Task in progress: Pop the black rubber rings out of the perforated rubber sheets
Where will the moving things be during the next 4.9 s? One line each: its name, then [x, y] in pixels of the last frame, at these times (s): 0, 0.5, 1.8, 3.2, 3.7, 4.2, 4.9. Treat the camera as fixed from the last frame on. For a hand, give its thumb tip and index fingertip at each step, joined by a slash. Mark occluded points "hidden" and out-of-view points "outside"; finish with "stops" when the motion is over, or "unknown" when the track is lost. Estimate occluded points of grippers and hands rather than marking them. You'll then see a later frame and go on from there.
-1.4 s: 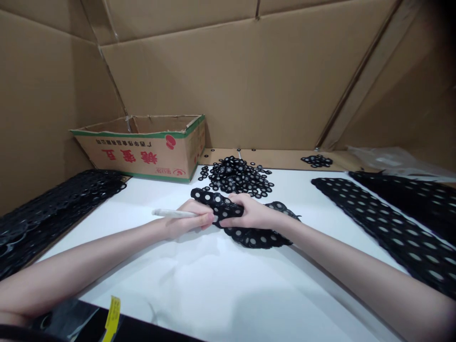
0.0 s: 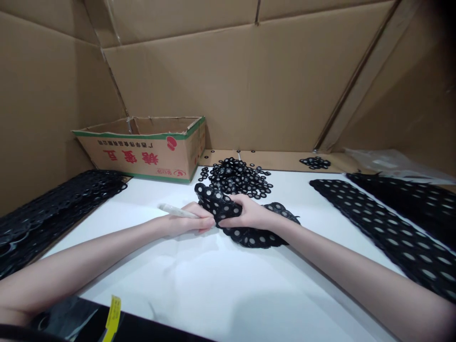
white pen-like tool: [187, 215] [178, 191] [188, 207] [185, 211] [191, 213] [192, 210] [184, 200]
left hand: [215, 221]/[198, 233] [200, 190]/[193, 208] [215, 204]/[205, 220] [211, 203]/[202, 221] [217, 208]/[204, 222] [218, 210]/[202, 222] [206, 194]/[209, 215]
right hand: [219, 225]/[221, 214] [233, 230]/[233, 213] [221, 209]/[225, 210] [220, 209]/[225, 211] [221, 209]/[225, 210] [223, 210]/[226, 211] [217, 217]/[222, 211]

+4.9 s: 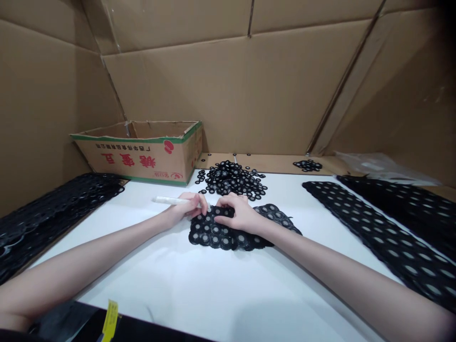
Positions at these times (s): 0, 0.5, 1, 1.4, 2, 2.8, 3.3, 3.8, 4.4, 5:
white pen-like tool: [181, 202] [181, 214] [182, 211] [187, 210] [187, 208] [192, 207] [183, 211] [177, 215] [184, 211] [188, 216]
left hand: [202, 196]/[205, 217] [207, 206]/[204, 226] [207, 205]/[204, 227] [214, 209]/[199, 225] [216, 210]/[197, 223] [222, 212]/[199, 224] [210, 209]/[196, 226] [209, 215]/[192, 231] [215, 217]/[191, 225] [218, 229]/[192, 229]
right hand: [213, 219]/[218, 214] [216, 220]/[218, 214] [217, 220]/[219, 214] [217, 219]/[219, 216] [218, 220]/[219, 215] [217, 220]/[219, 217] [214, 224]/[216, 213] [215, 231]/[222, 215] stops

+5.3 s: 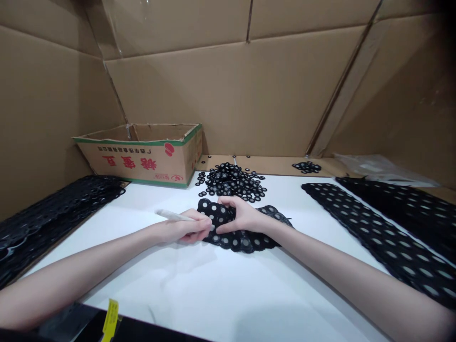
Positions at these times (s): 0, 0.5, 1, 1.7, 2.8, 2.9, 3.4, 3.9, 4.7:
white pen-like tool: [184, 219] [186, 213] [180, 222] [182, 216] [185, 210] [185, 209] [185, 211] [185, 210] [177, 200]
left hand: [213, 221]/[195, 238] [214, 220]/[196, 236] [211, 220]/[199, 239] [210, 224]/[193, 240] [211, 215]/[194, 230] [211, 216]/[194, 229] [209, 219]/[191, 232] [209, 221]/[190, 233] [199, 205]/[185, 220]
right hand: [216, 233]/[222, 216] [217, 233]/[221, 216] [215, 239]/[211, 211] [214, 240]/[212, 215] [213, 239]/[204, 212] [213, 239]/[204, 212] [213, 240]/[204, 211] [213, 240]/[205, 214] [214, 240]/[206, 215]

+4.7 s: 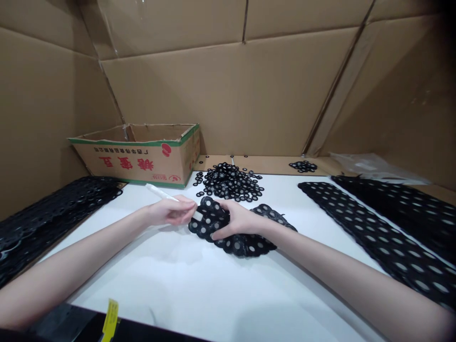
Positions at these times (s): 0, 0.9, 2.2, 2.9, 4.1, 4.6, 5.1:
white pen-like tool: [174, 200] [174, 205] [182, 205] [182, 210] [174, 201] [177, 206] [177, 206]
left hand: [196, 205]/[183, 220] [198, 202]/[187, 220] [209, 210]/[190, 222] [208, 214]/[189, 227] [199, 201]/[184, 215] [202, 209]/[185, 223] [202, 210]/[184, 223]
right hand: [212, 239]/[204, 215] [209, 216]/[211, 217] [211, 219]/[212, 221] [211, 220]/[214, 220] [210, 216]/[216, 219] [207, 225]/[214, 220] [208, 226]/[213, 221]

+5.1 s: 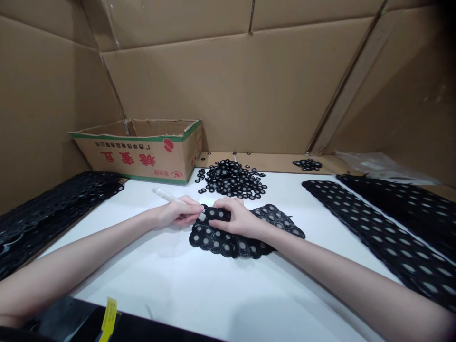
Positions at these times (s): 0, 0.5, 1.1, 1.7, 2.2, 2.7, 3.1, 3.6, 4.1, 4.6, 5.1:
white pen-like tool: [179, 202] [181, 204] [181, 206] [174, 204] [173, 215] [179, 211] [176, 216] stops
left hand: [204, 207]/[186, 220] [208, 212]/[187, 224] [208, 216]/[185, 226] [200, 206]/[184, 221] [203, 217]/[186, 235] [208, 220]/[184, 230] [205, 217]/[186, 234] [202, 217]/[183, 234] [205, 221]/[184, 238] [206, 221]/[186, 238] [205, 218]/[185, 236]
right hand: [209, 223]/[215, 218] [210, 223]/[215, 219] [209, 222]/[217, 220] [208, 228]/[216, 220] [210, 232]/[221, 224] [210, 233]/[223, 222] [209, 233]/[226, 221] [210, 239]/[218, 225] stops

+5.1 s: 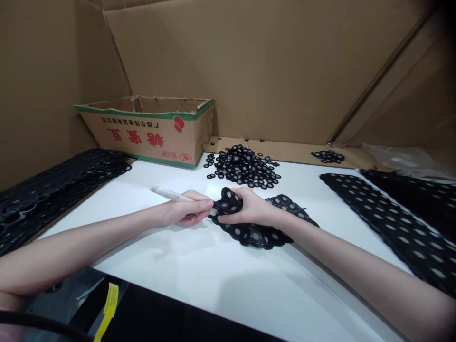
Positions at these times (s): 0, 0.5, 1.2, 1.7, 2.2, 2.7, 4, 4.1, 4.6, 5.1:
white pen-like tool: [182, 199] [190, 190] [188, 188] [188, 192] [190, 194] [187, 198] [175, 181] stops
left hand: [215, 202]/[194, 219] [220, 199]/[195, 208] [217, 198]/[195, 209] [218, 199]/[196, 210] [221, 204]/[196, 213] [221, 211]/[193, 218] [195, 168]/[195, 196] stops
right hand: [219, 221]/[228, 212] [219, 221]/[226, 212] [218, 221]/[225, 212] [219, 221]/[224, 212] [218, 221]/[223, 213] [218, 221]/[224, 213] [222, 189]/[236, 202] [224, 188]/[238, 201] [226, 187]/[240, 199] [227, 189]/[232, 202]

